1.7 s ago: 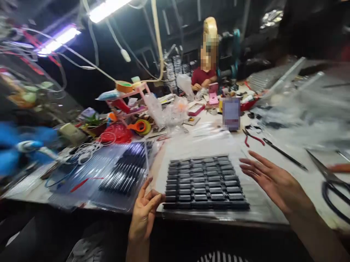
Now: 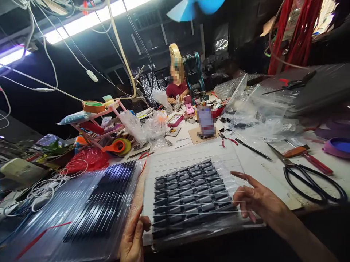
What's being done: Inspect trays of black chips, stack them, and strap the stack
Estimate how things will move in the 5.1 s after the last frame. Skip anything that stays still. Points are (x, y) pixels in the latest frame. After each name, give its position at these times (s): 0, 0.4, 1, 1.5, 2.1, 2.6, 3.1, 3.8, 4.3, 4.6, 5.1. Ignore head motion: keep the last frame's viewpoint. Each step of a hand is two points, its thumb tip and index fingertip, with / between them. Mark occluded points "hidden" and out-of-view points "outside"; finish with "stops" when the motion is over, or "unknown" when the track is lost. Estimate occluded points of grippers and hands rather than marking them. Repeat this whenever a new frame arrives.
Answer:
clear tray of black chips: (191, 198) (191, 198) (192, 197) (192, 198) (193, 198) (195, 198) (194, 196) (192, 197) (193, 197) (197, 196) (200, 196)
clear ribbed plastic tray lid: (191, 188) (200, 192) (199, 193) (198, 194) (197, 196) (197, 197) (196, 195) (194, 196) (195, 195) (198, 195) (202, 195)
left hand: (142, 222)/(141, 208) (153, 228)/(154, 217) (149, 223)/(146, 213) (151, 223)/(149, 211) (151, 214)/(150, 204) (155, 204)/(155, 194) (160, 205)/(156, 192) (156, 211)/(154, 198) (153, 217)/(154, 204) (172, 210)/(168, 194) (186, 212)/(176, 187)
right hand: (245, 184)/(232, 172) (235, 177)/(234, 172) (232, 176)/(229, 167) (236, 178)/(233, 171) (236, 181)/(234, 174) (229, 178)/(225, 168) (228, 183)/(221, 171) (230, 193)/(221, 176) (231, 200)/(222, 178) (229, 196)/(219, 180) (232, 195)/(222, 180)

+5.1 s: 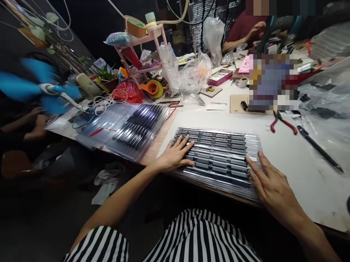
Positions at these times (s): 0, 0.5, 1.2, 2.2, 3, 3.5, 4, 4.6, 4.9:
clear tray of black chips: (216, 159) (213, 154) (213, 154) (212, 165) (215, 144) (213, 159) (209, 153) stops
clear ribbed plastic tray lid: (218, 159) (216, 155) (216, 155) (213, 165) (218, 145) (215, 159) (211, 153) stops
left hand: (196, 163)/(194, 142) (205, 153)/(200, 135) (208, 153)/(207, 138) (170, 157)/(176, 148) (158, 137)/(164, 140) (175, 143)/(173, 135) (177, 133)/(180, 131) (183, 126)/(186, 129) (172, 140)/(173, 133)
right hand: (252, 174)/(247, 157) (230, 179)/(233, 159) (227, 184)/(231, 161) (263, 187)/(256, 168) (293, 149)/(285, 142) (260, 154)/(265, 148) (248, 144)/(235, 136) (221, 130)/(217, 131) (256, 151)/(259, 142)

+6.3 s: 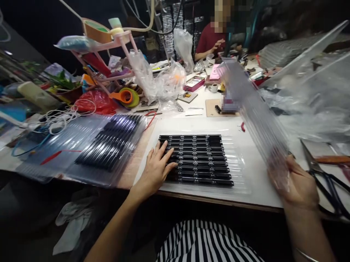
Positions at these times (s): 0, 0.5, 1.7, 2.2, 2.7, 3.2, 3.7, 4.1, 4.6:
clear ribbed plastic tray lid: (257, 120) (249, 118) (244, 110) (217, 109) (207, 106) (255, 90) (205, 117) (199, 160) (196, 159)
left hand: (176, 162)/(175, 149) (215, 142)/(216, 140) (178, 134)/(180, 131) (150, 141)/(153, 127) (169, 128)/(172, 116) (176, 145)/(191, 133) (139, 153)/(141, 142) (148, 172)/(149, 165) (174, 153)/(168, 139)
right hand: (286, 157)/(278, 150) (286, 157)/(278, 148) (310, 150)/(300, 134) (270, 158)/(268, 141) unknown

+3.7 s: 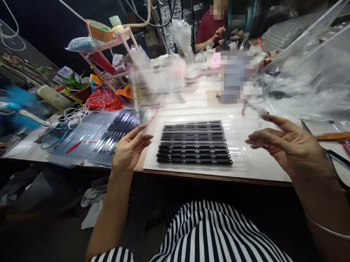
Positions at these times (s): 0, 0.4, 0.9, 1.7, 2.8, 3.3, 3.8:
clear tray of black chips: (196, 144) (196, 144) (196, 144) (196, 144) (203, 169) (196, 141) (199, 149)
clear ribbed plastic tray lid: (200, 98) (198, 143) (197, 142) (197, 145) (205, 169) (199, 141) (201, 149)
left hand: (145, 134)/(146, 127) (154, 155)/(154, 150) (176, 138)/(170, 127) (173, 143)/(171, 131) (154, 173)/(160, 162) (155, 123)/(158, 126) (178, 132)/(175, 123)
right hand: (263, 133)/(264, 117) (247, 161)/(247, 141) (215, 146)/(213, 127) (202, 144)/(201, 129) (262, 179)/(248, 163) (233, 117)/(237, 127) (212, 134)/(211, 124)

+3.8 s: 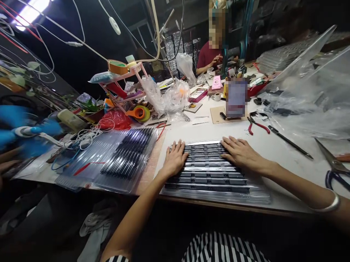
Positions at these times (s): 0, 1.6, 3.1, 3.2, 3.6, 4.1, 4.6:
clear tray of black chips: (209, 170) outside hidden hidden hidden hidden hidden
clear ribbed plastic tray lid: (211, 170) outside hidden hidden hidden hidden hidden
right hand: (221, 154)/(219, 143) outside unknown

